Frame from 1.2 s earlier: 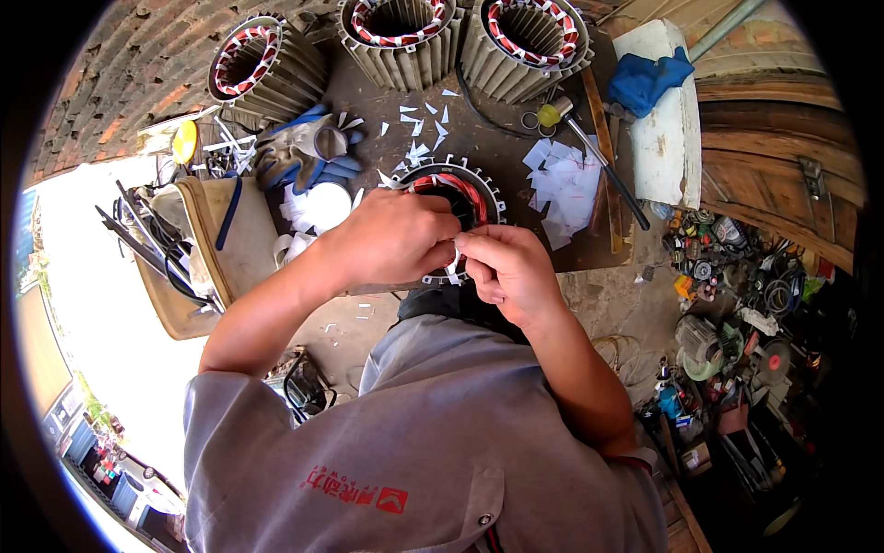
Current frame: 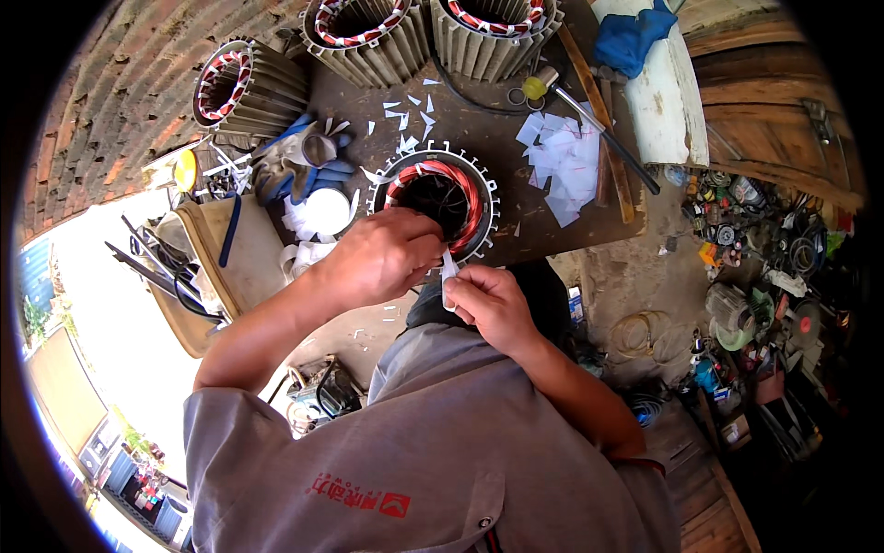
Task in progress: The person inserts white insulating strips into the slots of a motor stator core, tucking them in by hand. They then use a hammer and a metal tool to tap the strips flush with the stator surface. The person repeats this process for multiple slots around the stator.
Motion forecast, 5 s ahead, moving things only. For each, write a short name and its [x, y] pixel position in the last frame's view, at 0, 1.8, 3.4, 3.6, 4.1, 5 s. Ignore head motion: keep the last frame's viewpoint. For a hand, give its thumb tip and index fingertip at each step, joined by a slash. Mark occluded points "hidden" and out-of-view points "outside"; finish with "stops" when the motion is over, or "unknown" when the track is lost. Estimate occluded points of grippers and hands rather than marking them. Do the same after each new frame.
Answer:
white binding tape strip: [449, 274] [526, 225] [538, 315] [546, 313] [523, 313] [504, 286]
left hand: [428, 261]/[435, 251] [415, 274]/[438, 261] [429, 354]/[430, 348] [485, 369]/[465, 346] [487, 310]/[494, 284] [458, 299]/[474, 297]
right hand: [448, 280]/[450, 304] [536, 249]/[551, 249] [714, 174]/[700, 153] [694, 198]/[679, 179] [521, 313]/[510, 293] [543, 249]/[550, 257]

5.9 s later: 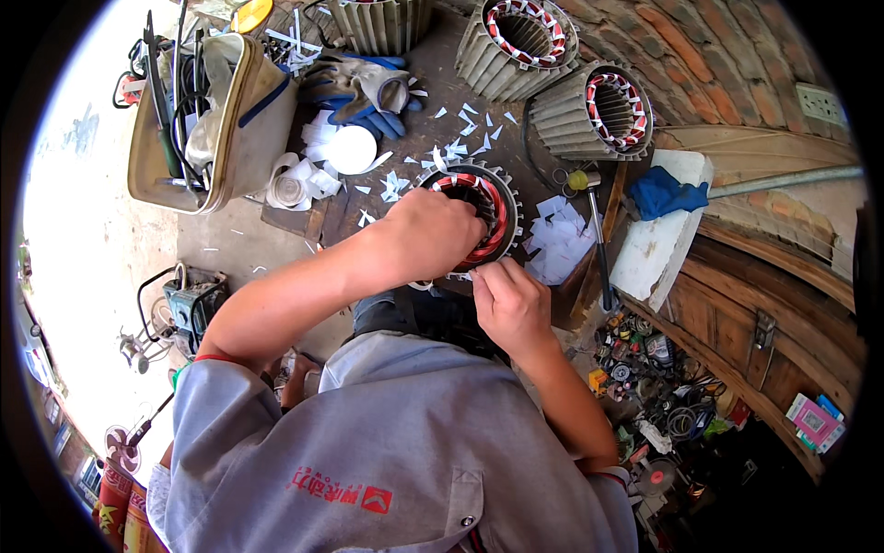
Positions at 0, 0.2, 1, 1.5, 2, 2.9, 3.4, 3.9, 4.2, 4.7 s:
white binding tape strip: [463, 275] [476, 286] [471, 292] [465, 283] [518, 327] [553, 330] [511, 250] [498, 253] [506, 255] [490, 258]
thin wire lacing needle: hidden hidden [459, 314] [458, 323] [450, 251] hidden hidden hidden hidden [464, 249]
left hand: [452, 244]/[461, 231] [441, 223]/[448, 208] [452, 320]/[448, 317] [445, 329]/[446, 323] [438, 264]/[446, 247] [456, 239]/[451, 233] [465, 254]/[472, 247] [445, 236]/[458, 230] [451, 234]/[456, 233] [453, 251]/[458, 242]
right hand: [477, 276]/[483, 275] [486, 302]/[483, 282] [489, 323]/[481, 317] [468, 298]/[470, 304] [579, 424]/[576, 424] [668, 403]/[647, 415] [563, 261]/[564, 275] [511, 235]/[515, 222] [525, 251]/[526, 247] [504, 258]/[500, 251]

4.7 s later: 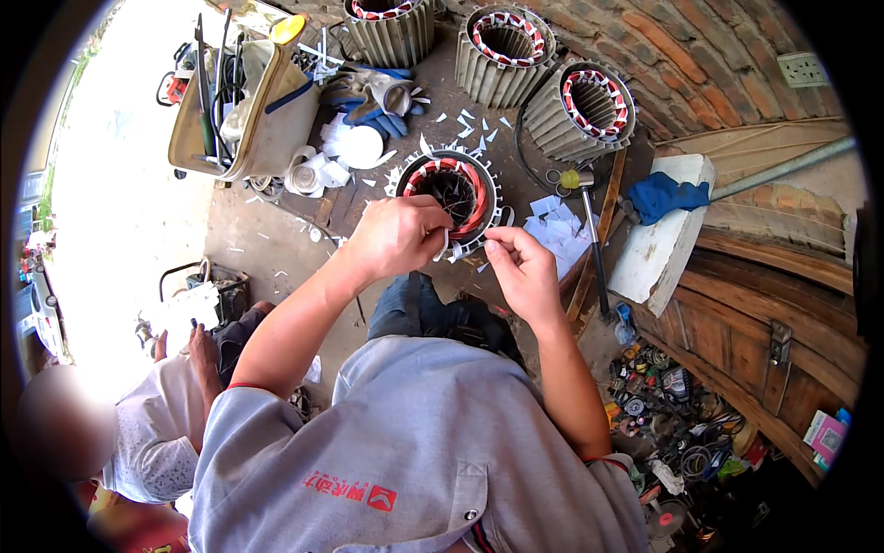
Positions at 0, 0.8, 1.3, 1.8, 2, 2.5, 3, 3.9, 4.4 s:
white binding tape strip: [477, 245] [457, 256] [457, 254] [494, 236] [478, 249] [463, 271] [506, 257] [542, 269] [475, 388]
thin wire lacing needle: [450, 232] [445, 250] hidden hidden hidden hidden hidden hidden hidden
left hand: [439, 232]/[446, 226] [438, 270]/[445, 256] [439, 250]/[442, 243] [427, 249]/[445, 244] [430, 247]/[441, 245] [437, 247]/[436, 246] [442, 254]/[441, 244] [445, 252]/[441, 243] [411, 307]/[409, 295]
right hand: [489, 244]/[487, 239] [459, 238]/[454, 258] [456, 265]/[457, 282] [442, 274]/[451, 280] [450, 276]/[466, 267] [518, 254]/[527, 279] [567, 224]/[555, 236] [579, 288]/[573, 297] [550, 432]/[554, 424]

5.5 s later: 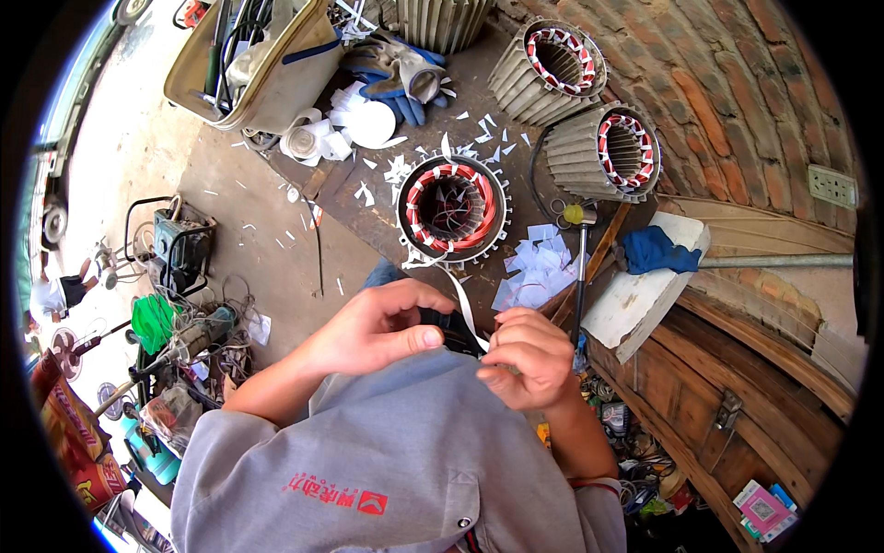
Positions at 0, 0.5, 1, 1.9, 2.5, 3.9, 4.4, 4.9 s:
white binding tape strip: [466, 311] [487, 308] [482, 303] [473, 265] [474, 281] [480, 267] [538, 307] [577, 279]
left hand: [439, 336]/[445, 311] [435, 279]/[452, 283] [444, 280]/[460, 287] [438, 291]/[442, 304] [449, 227]/[453, 221] [462, 310]/[462, 303] [440, 231]/[448, 220] [446, 243]/[454, 235]
right hand: [478, 373]/[502, 360] [494, 328]/[504, 318] [493, 307]/[499, 306] [513, 241]/[519, 252] [499, 269]/[494, 255] [502, 280]/[503, 275] [635, 403]/[619, 410] [672, 397]/[656, 413]

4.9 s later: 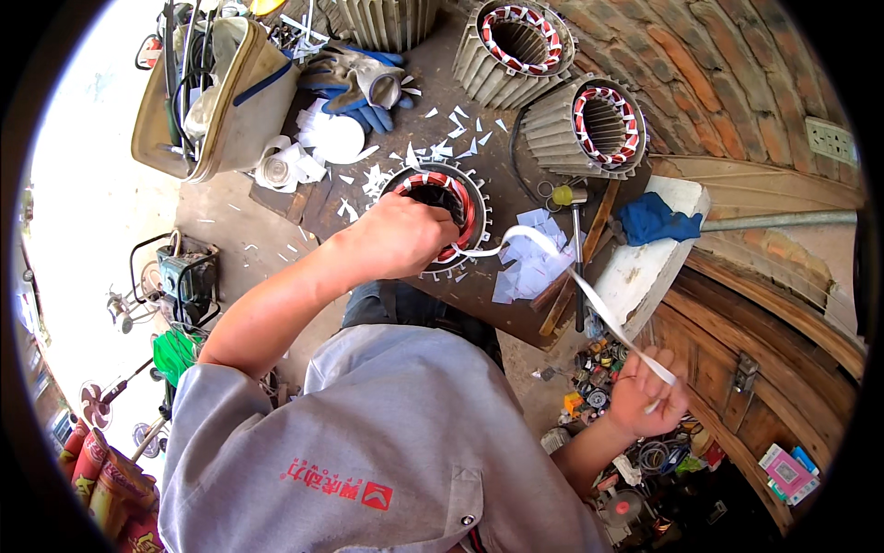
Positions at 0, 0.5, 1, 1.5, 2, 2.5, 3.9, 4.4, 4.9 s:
white binding tape strip: [569, 271] [515, 256] [505, 260] [505, 255] [506, 241] [472, 240] [434, 286] [447, 272] [441, 273]
left hand: [433, 250]/[440, 241] [444, 251]/[446, 242] [427, 242]/[437, 230] [434, 231]/[428, 226] [426, 237]/[441, 227] [370, 223]/[354, 189] [426, 299]/[438, 309] [416, 252]/[431, 236] [429, 267]/[436, 266]
right hand: [678, 382]/[664, 397] [547, 323]/[549, 331] [548, 321]/[551, 327] [552, 305]/[554, 313] [569, 300]/[574, 306] [483, 202]/[488, 168] [441, 286]/[430, 288] [456, 265]/[446, 273] [448, 273]/[450, 275]

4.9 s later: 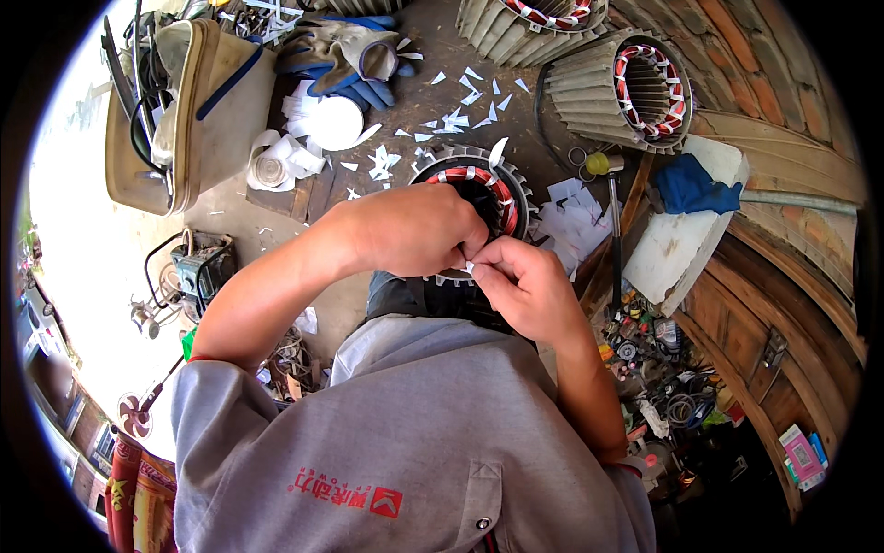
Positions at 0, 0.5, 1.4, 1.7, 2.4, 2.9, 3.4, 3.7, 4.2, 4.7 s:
white binding tape strip: [470, 267] [481, 249] [466, 260] [461, 265] [463, 250] [460, 264] [502, 259] [486, 267] stops
left hand: [456, 263]/[464, 260] [458, 249]/[453, 239] [451, 263]/[462, 251] [447, 288]/[456, 283] [460, 256]/[458, 244] [443, 261]/[450, 250] [438, 296]/[453, 293] [441, 273]/[453, 262] [430, 271]/[451, 267] [427, 267]/[449, 267]
right hand: [478, 269]/[479, 270] [484, 259]/[499, 263] [480, 255]/[461, 268] [469, 264]/[453, 279] [473, 246]/[461, 258] [462, 279]/[466, 281] [462, 270]/[448, 287] [459, 280]/[456, 294] [448, 289]/[456, 297] [506, 267]/[514, 259]

